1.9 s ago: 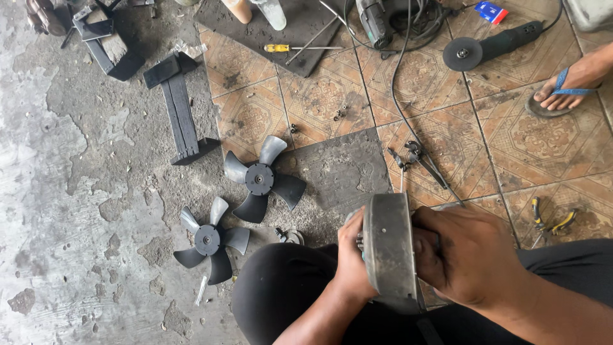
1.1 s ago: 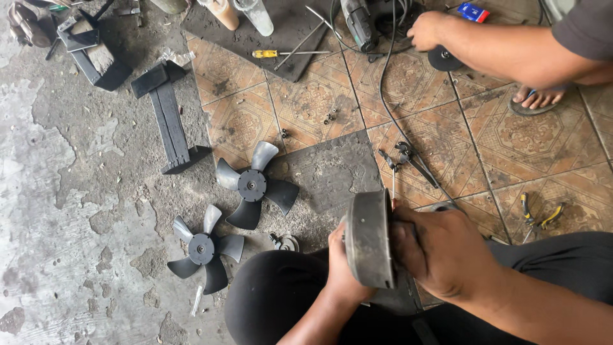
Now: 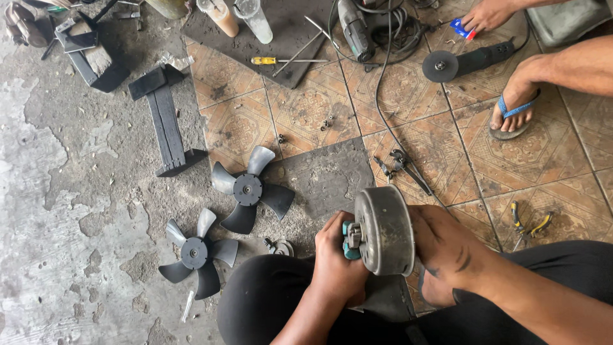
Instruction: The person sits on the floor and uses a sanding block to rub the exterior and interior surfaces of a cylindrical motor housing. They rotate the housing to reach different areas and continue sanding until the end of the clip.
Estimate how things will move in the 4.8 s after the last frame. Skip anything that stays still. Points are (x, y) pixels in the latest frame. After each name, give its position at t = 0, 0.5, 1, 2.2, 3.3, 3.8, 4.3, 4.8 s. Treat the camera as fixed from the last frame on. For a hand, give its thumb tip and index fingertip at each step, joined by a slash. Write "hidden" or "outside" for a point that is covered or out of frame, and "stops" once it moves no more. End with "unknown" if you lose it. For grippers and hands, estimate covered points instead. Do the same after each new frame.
cylindrical metal motor housing: (385, 231) (385, 229) (384, 237) (362, 229) (371, 246) (365, 234) (373, 239) (355, 233)
reddish folded sandpaper: (426, 230) (417, 237) hidden (439, 200) (408, 248) (411, 241) (413, 235) (435, 183)
left hand: (378, 237)/(360, 230) (384, 238)/(373, 234) (391, 246)/(377, 232) (386, 242)/(389, 229) (403, 259)/(396, 237) (388, 248)/(391, 239) (408, 256)/(409, 236) (380, 248)/(384, 234)
right hand: (400, 225)/(395, 222) (405, 215)/(405, 224) (402, 239)/(409, 224) (424, 230)/(432, 180) (403, 269)/(403, 230) (402, 258)/(392, 232) (419, 251)/(410, 218) (503, 175)/(420, 176)

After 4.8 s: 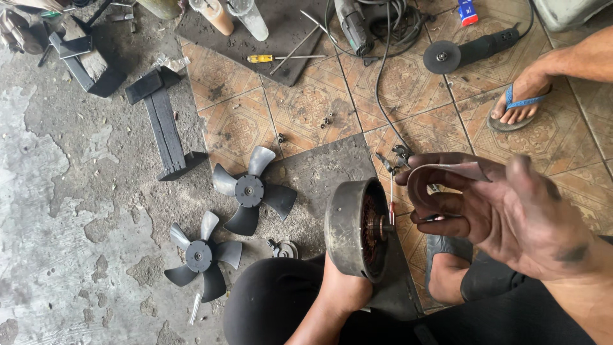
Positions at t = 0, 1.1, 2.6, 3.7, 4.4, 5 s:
cylindrical metal motor housing: (357, 230) (367, 227) (358, 218) (377, 225) (387, 234) (375, 232)
reddish folded sandpaper: (439, 180) (403, 221) (400, 227) (419, 255) (456, 298) (493, 207)
left hand: (382, 244)/(387, 230) (384, 244)/(389, 233) (381, 241)/(386, 241) (388, 241)/(391, 232) (394, 247)/(396, 236) (392, 253)/(396, 246)
right hand: (511, 171)/(423, 172) (421, 235)/(402, 212) (430, 246)/(411, 210) (426, 248)/(407, 207) (443, 275)/(428, 254) (474, 223)/(465, 204)

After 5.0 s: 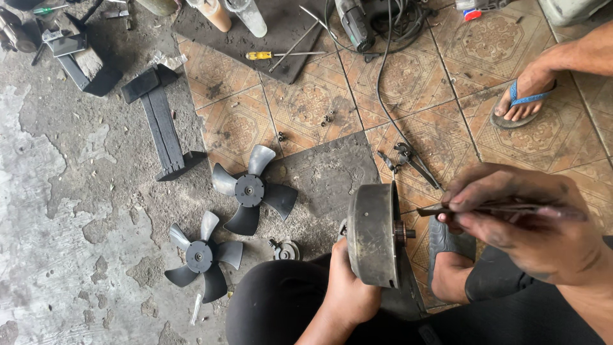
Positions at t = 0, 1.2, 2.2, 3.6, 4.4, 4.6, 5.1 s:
cylindrical metal motor housing: (374, 235) (372, 229) (379, 225) (378, 229) (383, 234) (384, 234) (389, 235)
reddish folded sandpaper: (493, 210) (434, 220) hidden hidden hidden (442, 207) (439, 203)
left hand: (391, 256)/(396, 248) (393, 255)/(386, 227) (394, 252)/(392, 232) (392, 251)/(393, 238) (395, 253)/(397, 245) (394, 252)/(396, 241) (395, 255)/(397, 246)
right hand: (474, 225)/(465, 207) (430, 235)/(417, 208) (436, 247)/(416, 218) (438, 258)/(418, 238) (438, 254)/(421, 233) (443, 264)/(425, 244) (441, 259)/(425, 238)

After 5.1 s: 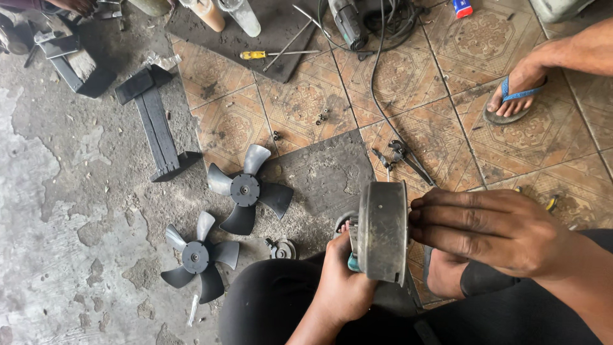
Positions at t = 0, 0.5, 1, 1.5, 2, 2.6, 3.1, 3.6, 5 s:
cylindrical metal motor housing: (384, 232) (382, 240) (386, 240) (380, 238) (382, 232) (381, 233) (353, 220) (360, 219) (362, 210)
reddish folded sandpaper: (431, 196) (432, 203) (434, 197) (440, 202) (436, 195) (423, 195) (426, 204) (417, 217) (389, 177)
teal-handled pliers: (353, 251) (351, 254) (354, 254) (349, 253) (353, 253) (352, 253) (346, 254) (339, 254) (342, 241)
left hand: (390, 251)/(392, 242) (386, 249)/(391, 243) (390, 252)/(395, 242) (389, 256)/(394, 243) (391, 255)/(394, 242) (390, 253)/(392, 242) (371, 247)/(377, 251) (374, 245)/(379, 241) (378, 238)/(379, 230)
right hand: (435, 252)/(418, 232) (432, 263)/(418, 241) (431, 253)/(415, 234) (432, 262)/(416, 244) (437, 258)/(423, 244) (433, 234)/(424, 209) (423, 180)/(407, 158) (424, 208)/(406, 183) (404, 224)/(420, 155)

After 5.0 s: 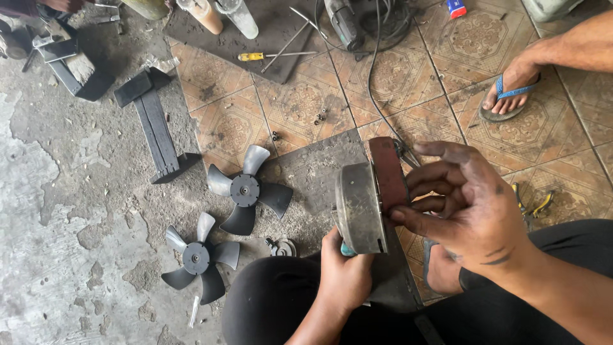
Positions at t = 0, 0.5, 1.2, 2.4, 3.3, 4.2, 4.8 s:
cylindrical metal motor housing: (362, 209) (371, 217) (355, 210) (367, 221) (365, 218) (357, 213) (366, 215)
reddish folded sandpaper: (389, 174) (403, 184) (393, 214) (413, 188) (409, 192) (396, 209) (419, 177)
right hand: (403, 221)/(418, 153) (401, 231)/(410, 215) (396, 238)/(391, 204) (399, 227)/(398, 211) (399, 235)/(400, 216) (391, 237)/(393, 215) (418, 208)/(412, 196)

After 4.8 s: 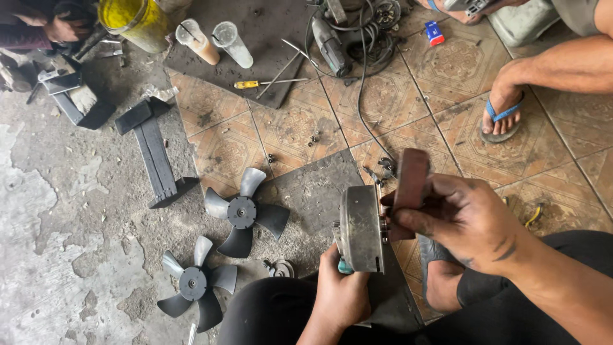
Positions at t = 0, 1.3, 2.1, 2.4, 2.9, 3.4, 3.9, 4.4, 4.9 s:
cylindrical metal motor housing: (362, 229) (365, 229) (434, 189) (434, 188) (427, 192) (379, 157) (353, 171) (353, 196) (351, 194)
reddish folded sandpaper: (409, 190) (399, 190) (398, 170) (453, 184) (439, 184) (427, 177) (407, 167) (369, 146) (395, 145)
teal-handled pliers: (341, 255) (342, 253) (350, 196) (345, 215) (347, 218) hidden hidden hidden hidden
left hand: (373, 252)/(373, 246) (371, 247)/(370, 242) (366, 207)/(363, 212) (356, 216)/(348, 220) (359, 224)/(340, 227) (329, 168)/(327, 163) (319, 164)/(344, 145) (314, 193)/(328, 159) (332, 221)/(316, 177)
right hand: (409, 220)/(404, 208) (390, 232)/(392, 222) (392, 185)/(397, 180) (422, 195)/(460, 177) (414, 191)/(429, 189) (406, 135)/(371, 148) (388, 143)/(354, 161) (399, 159)/(374, 157) (391, 172)/(396, 169)

